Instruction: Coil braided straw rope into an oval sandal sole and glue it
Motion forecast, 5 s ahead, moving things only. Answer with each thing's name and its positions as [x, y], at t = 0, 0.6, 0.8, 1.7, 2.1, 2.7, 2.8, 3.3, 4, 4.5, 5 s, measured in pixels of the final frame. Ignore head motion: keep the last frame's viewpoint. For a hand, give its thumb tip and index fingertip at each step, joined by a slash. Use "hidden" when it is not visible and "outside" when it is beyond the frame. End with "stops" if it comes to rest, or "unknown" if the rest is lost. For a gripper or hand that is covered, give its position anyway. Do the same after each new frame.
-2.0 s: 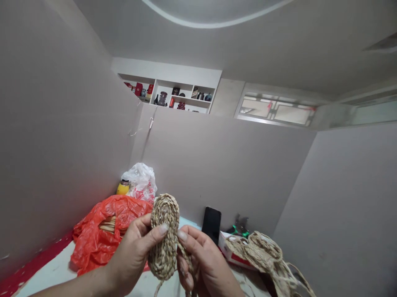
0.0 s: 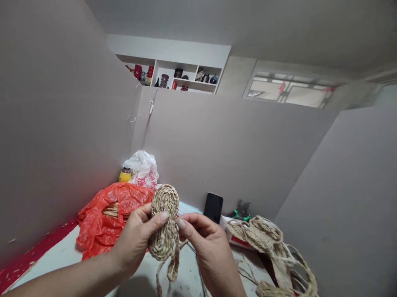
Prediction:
oval sole of coiled braided straw rope: [164, 222] [165, 223] [165, 223] [159, 216] [164, 225] [164, 226] [165, 227] [159, 215] [168, 224] [179, 217] [178, 216]
left hand: [169, 213]/[172, 214] [173, 219]/[173, 218] [173, 219]/[174, 217] [166, 208]/[167, 207] [171, 217]/[174, 216] [174, 221]/[174, 218] [174, 221]/[175, 218] [167, 209]/[168, 208] [174, 222]/[177, 215] [169, 214]/[165, 213] [168, 212]/[165, 212]
right hand: [178, 221]/[178, 226] [178, 219]/[175, 224] [178, 219]/[176, 223] [181, 219]/[179, 226] [178, 219]/[176, 224] [175, 222]/[174, 225] [174, 222]/[174, 224] [191, 208]/[189, 214] [175, 224]/[176, 228] [189, 215]/[188, 217] [186, 218]/[186, 219]

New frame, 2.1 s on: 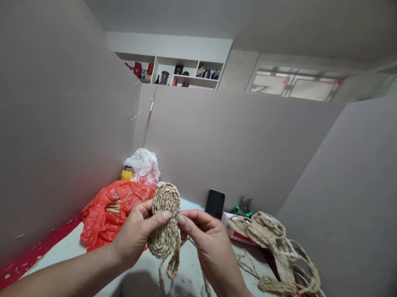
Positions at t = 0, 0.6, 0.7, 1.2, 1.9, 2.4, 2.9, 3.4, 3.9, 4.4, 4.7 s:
oval sole of coiled braided straw rope: [165, 220] [165, 222] [166, 222] [160, 210] [168, 219] [179, 212] [178, 212] [177, 212] [171, 214] [173, 214] [167, 216]
left hand: [171, 213]/[174, 211] [175, 216]/[175, 214] [175, 216]/[175, 214] [168, 204]/[169, 204] [175, 218]/[178, 210] [169, 209]/[166, 209] [169, 208]/[166, 207] [167, 207]/[172, 205] [168, 210]/[168, 227] [176, 230]/[181, 223] [174, 222]/[177, 213]
right hand: [178, 215]/[177, 219] [175, 217]/[175, 221] [175, 218]/[175, 220] [192, 204]/[190, 210] [176, 219]/[177, 223] [189, 211]/[189, 212] stops

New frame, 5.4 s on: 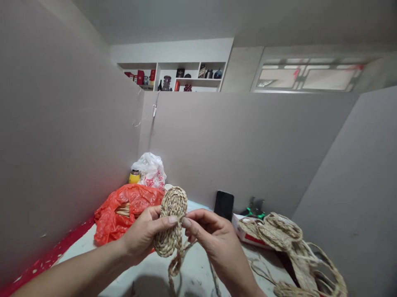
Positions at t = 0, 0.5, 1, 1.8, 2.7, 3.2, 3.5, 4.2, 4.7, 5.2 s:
oval sole of coiled braided straw rope: [171, 221] [168, 228] [177, 248] [195, 246] [184, 218] [184, 220] [184, 222] [184, 216] [186, 222] [186, 220]
left hand: [179, 220]/[183, 222] [177, 226]/[180, 226] [186, 251]/[193, 243] [185, 247]/[189, 233] [177, 222]/[179, 221] [176, 217]/[175, 217] [176, 221]/[176, 223] [174, 217]/[173, 212] [178, 224]/[176, 221] [177, 221]/[177, 218]
right hand: [183, 220]/[184, 223] [183, 219]/[183, 215] [192, 263]/[169, 210] [210, 264]/[179, 220] [188, 221]/[180, 213] [186, 221]/[178, 214] [183, 222]/[176, 218] [185, 218]/[176, 217] [184, 223]/[176, 219] [187, 230]/[177, 221]

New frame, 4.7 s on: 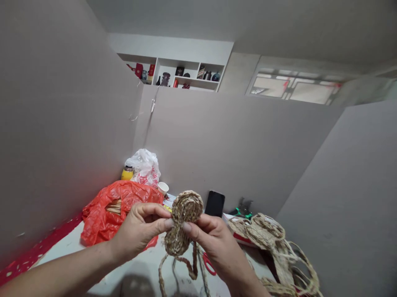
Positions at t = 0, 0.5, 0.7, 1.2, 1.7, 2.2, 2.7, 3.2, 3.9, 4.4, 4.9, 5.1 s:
oval sole of coiled braided straw rope: [183, 223] [184, 221] [185, 227] [185, 229] [183, 223] [173, 227] [154, 199] [142, 195] [62, 131] [98, 185] [110, 191] [123, 207]
left hand: [175, 224]/[173, 221] [175, 221]/[174, 217] [177, 228]/[174, 226] [180, 232]/[176, 237] [176, 224]/[175, 225] [175, 220]/[183, 223] [154, 191]/[167, 196] [143, 185]/[157, 192] [35, 121]/[57, 111] [90, 180]/[102, 176] [110, 183]/[123, 179] [128, 195]/[143, 194]
right hand: [181, 224]/[172, 218] [184, 231]/[174, 221] [185, 233]/[174, 226] [184, 237]/[173, 233] [186, 229]/[173, 225] [177, 234]/[167, 234] [169, 230]/[166, 224] [162, 244]/[166, 236] [189, 212]/[189, 207] [203, 167]/[205, 164] unknown

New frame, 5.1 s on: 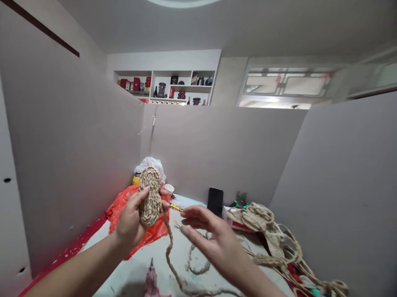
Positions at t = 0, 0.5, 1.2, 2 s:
oval sole of coiled braided straw rope: [150, 196] [162, 204] [164, 201] [161, 187]
left hand: [151, 189]/[160, 188] [161, 196]/[171, 199] [162, 193]/[170, 196] [173, 192]/[174, 190]
right hand: [185, 229]/[184, 218] [179, 230]/[174, 226] [171, 222]/[172, 215] [181, 220]/[181, 206]

